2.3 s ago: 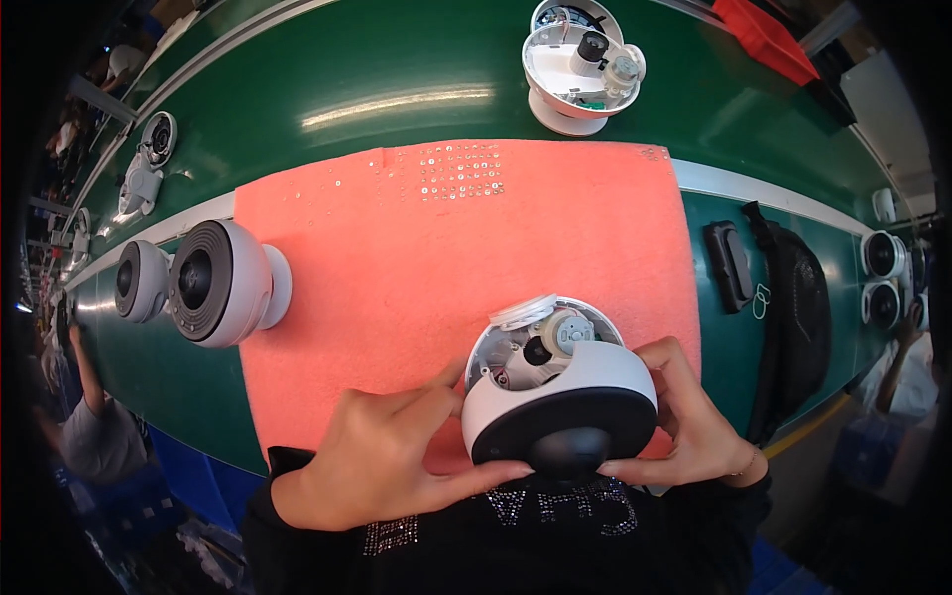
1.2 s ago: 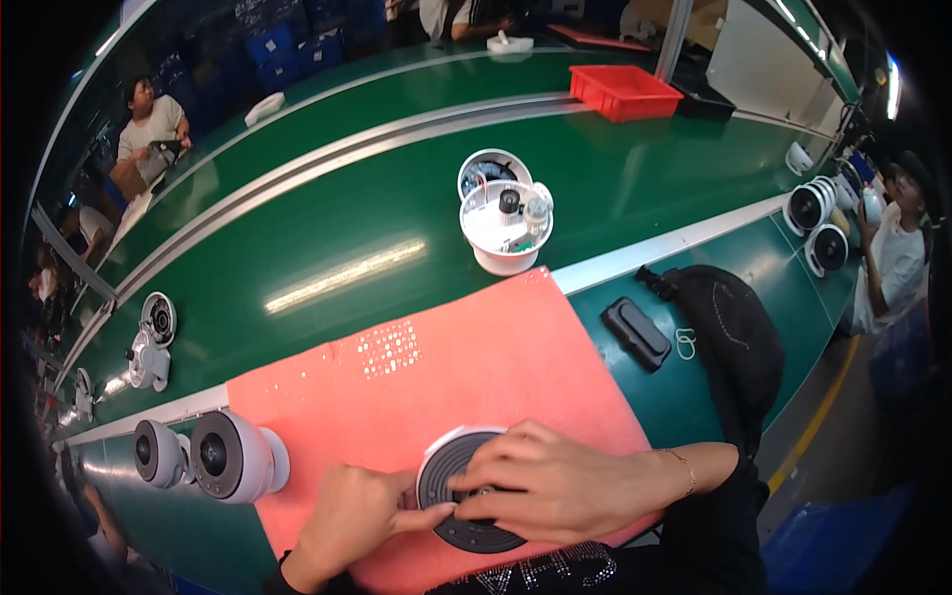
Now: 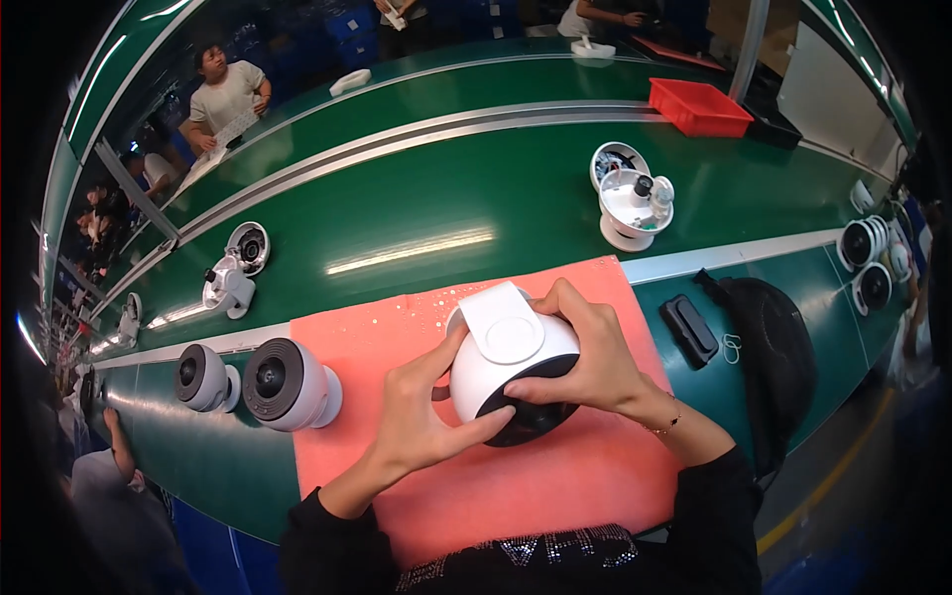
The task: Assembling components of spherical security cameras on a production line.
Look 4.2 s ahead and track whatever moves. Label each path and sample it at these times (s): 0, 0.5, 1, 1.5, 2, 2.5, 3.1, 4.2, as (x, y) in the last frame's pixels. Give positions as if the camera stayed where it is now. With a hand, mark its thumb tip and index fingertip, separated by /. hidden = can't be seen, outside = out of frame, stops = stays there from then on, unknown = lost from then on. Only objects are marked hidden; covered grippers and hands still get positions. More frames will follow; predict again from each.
white spherical camera with black face: (513, 364) (461, 216) (519, 181) (518, 179) (534, 192) stops
white spherical camera with black face: (632, 199) (632, 199) (632, 199) (632, 199) (632, 199) (698, 163) (468, 418) (454, 448)
left hand: (503, 413)/(468, 315) (362, 224)/(415, 200) (485, 221)/(459, 189) (527, 236)/(487, 185) (460, 219)/(454, 193) (494, 240)/(559, 241) (366, 417)/(417, 392) (417, 468)/(425, 397)
right hand: (505, 392)/(534, 313) (458, 291)/(504, 178) (547, 208)/(534, 184) (574, 189)/(542, 189) (682, 204)/(683, 225) (732, 210)/(733, 194) (592, 391)/(581, 348) (556, 497)/(570, 436)

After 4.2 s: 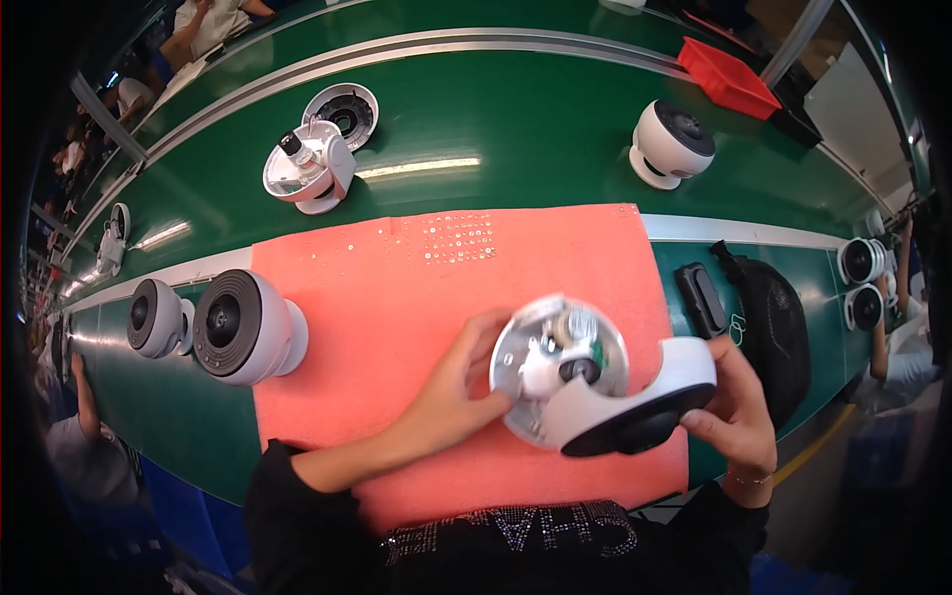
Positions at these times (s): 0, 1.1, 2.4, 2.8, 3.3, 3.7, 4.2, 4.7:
white spherical camera with black face: (588, 379) (452, 447) (336, 454) (224, 426) (75, 288) (99, 235) (168, 187) (171, 182)
white spherical camera with black face: (315, 153) (315, 153) (315, 153) (315, 153) (315, 153) (315, 153) (315, 153) (338, 138)
left hand: (512, 400)/(517, 320) (406, 480)/(364, 436) (326, 446)/(307, 401) (281, 459)/(279, 332) (126, 291)/(164, 225) (148, 225)/(188, 172) (184, 171)/(222, 164) (339, 147)/(353, 163)
right hand: (677, 426)/(686, 368) (503, 483)/(530, 452) (355, 471)/(362, 402) (262, 445)/(310, 328) (163, 329)/(177, 176) (174, 271)/(169, 157) (234, 142)/(287, 77) (219, 112)/(275, 33)

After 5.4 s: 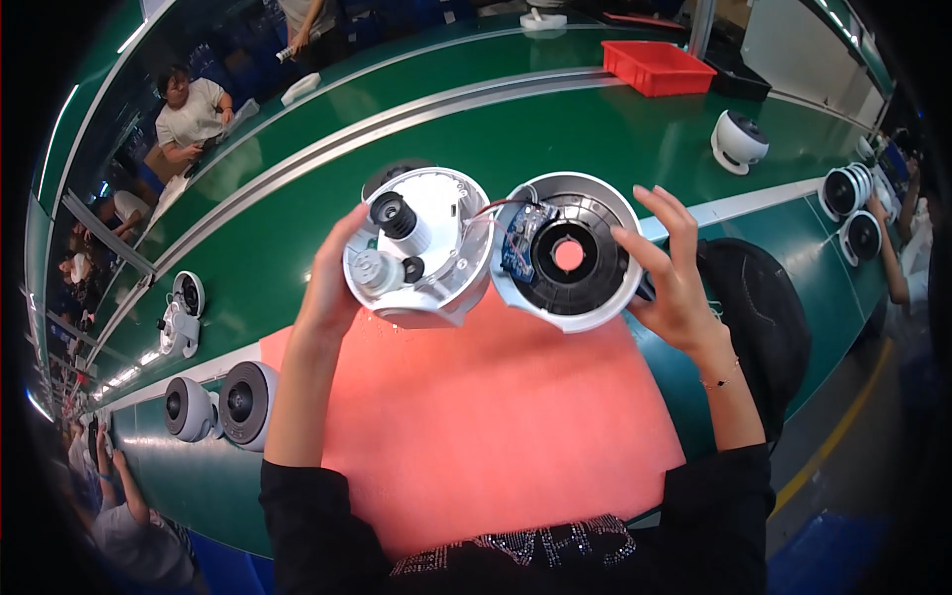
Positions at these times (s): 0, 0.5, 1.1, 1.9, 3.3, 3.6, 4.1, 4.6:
white spherical camera with black face: (483, 248) (439, 465) (399, 461) (398, 456) (284, 472) (308, 427) (282, 242) (287, 211)
left hand: (360, 205)/(399, 206) (508, 439)/(498, 438) (400, 518)/(388, 489) (425, 503)/(378, 498) (394, 486)/(351, 385) (341, 423)/(322, 337) (233, 260)/(282, 222) (252, 244)/(300, 202)
right hand: (617, 285)/(614, 233) (554, 507)/(535, 450) (479, 465)/(458, 400) (451, 411)/(499, 406) (374, 458)/(406, 360) (314, 387)/(349, 285) (302, 307)/(336, 190) (325, 292)/(361, 168)

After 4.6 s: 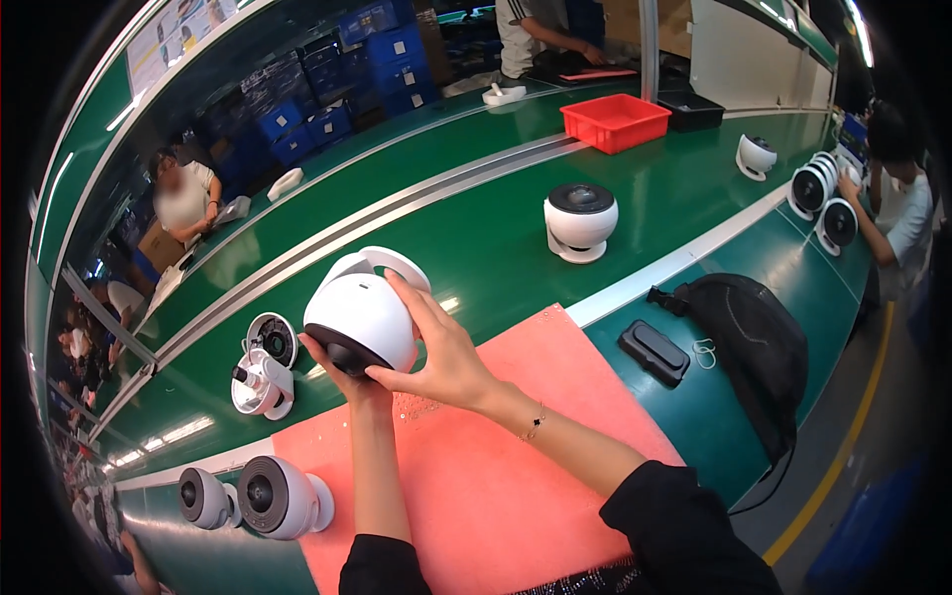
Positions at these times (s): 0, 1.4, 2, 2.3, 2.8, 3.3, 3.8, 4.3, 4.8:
white spherical camera with black face: (364, 317) (471, 271) (576, 233) stops
white spherical camera with black face: (263, 372) (289, 353) (307, 340) (317, 335) (325, 332) (367, 393) (493, 523) (486, 528) (485, 536)
left hand: (294, 340)/(331, 301) (279, 364)/(295, 364) (287, 366)/(285, 369) (291, 354)/(298, 358) (291, 335)/(311, 333) (334, 335)/(356, 348) (506, 458)/(520, 450) (414, 542)/(426, 511) (440, 577)/(429, 555)
right hand: (375, 381)/(394, 273) (505, 257)/(533, 269) (479, 289)/(504, 292) (460, 309)/(484, 300) (435, 372)/(400, 321) (543, 418)/(534, 418) (537, 507)/(505, 467) (553, 520)/(517, 489) (541, 553)/(520, 515)

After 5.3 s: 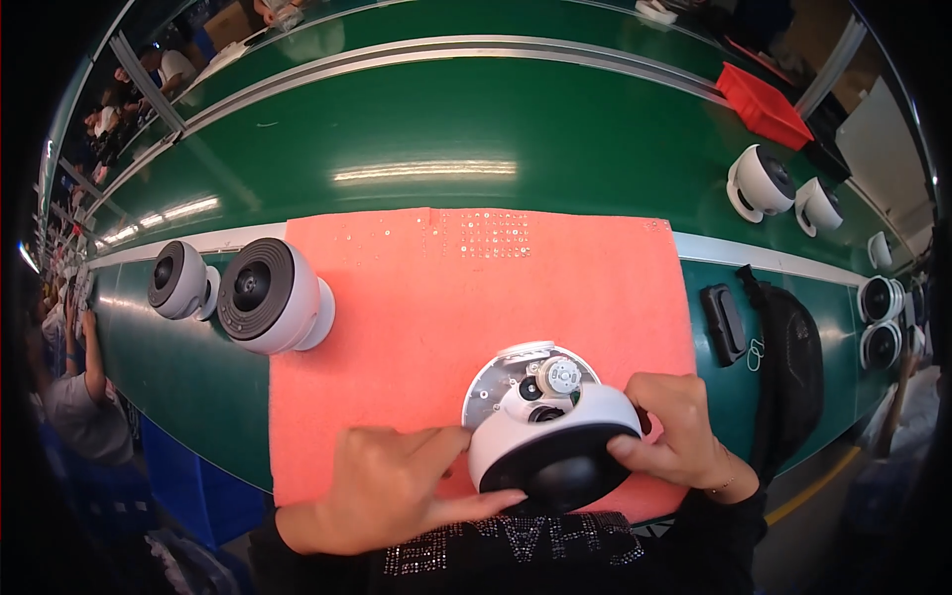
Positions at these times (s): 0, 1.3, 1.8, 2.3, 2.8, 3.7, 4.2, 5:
white spherical camera with black face: (547, 428) (538, 416) (527, 409) (537, 410) (498, 244) (570, 142) (654, 158) (654, 158)
white spherical camera with black face: (274, 297) (274, 297) (274, 297) (274, 297) (274, 297) (274, 297) (273, 283) (451, 329)
left hand: (504, 493)/(448, 455) (502, 435)/(439, 406) (501, 426)/(436, 397) (516, 438)/(523, 343) (446, 283)/(455, 170) (463, 256)/(398, 170) (307, 319)/(221, 279) (449, 396)/(400, 267)
right hand: (594, 446)/(624, 419) (558, 466)/(554, 406) (570, 476)/(533, 426) (556, 416)/(581, 345) (527, 268)/(569, 126) (609, 145)/(583, 150) (562, 163)/(572, 170) (472, 404)/(438, 258)

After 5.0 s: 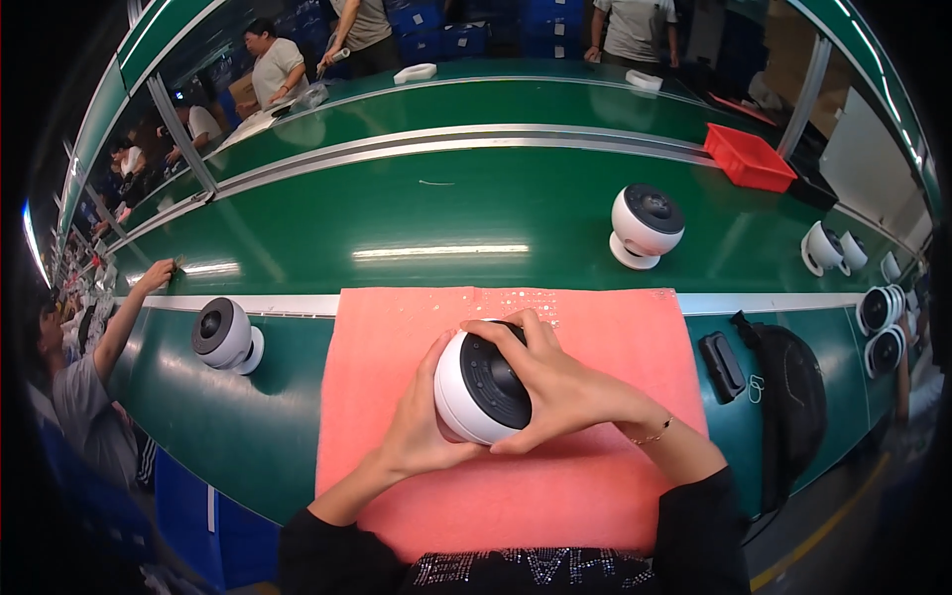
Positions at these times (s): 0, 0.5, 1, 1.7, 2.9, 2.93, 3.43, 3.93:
white spherical camera with black face: (488, 382) (470, 397) (484, 411) (494, 423) (515, 430) (514, 430) (522, 424) (517, 416)
left hand: (484, 442)/(445, 335) (475, 512)/(415, 428) unknown
right hand: (505, 443)/(476, 327) (513, 446)/(481, 310) (531, 483)/(499, 327) (509, 476)/(562, 354) (605, 358)/(550, 330) (604, 357)/(550, 331) (597, 358)/(565, 332) (600, 349)/(560, 324)

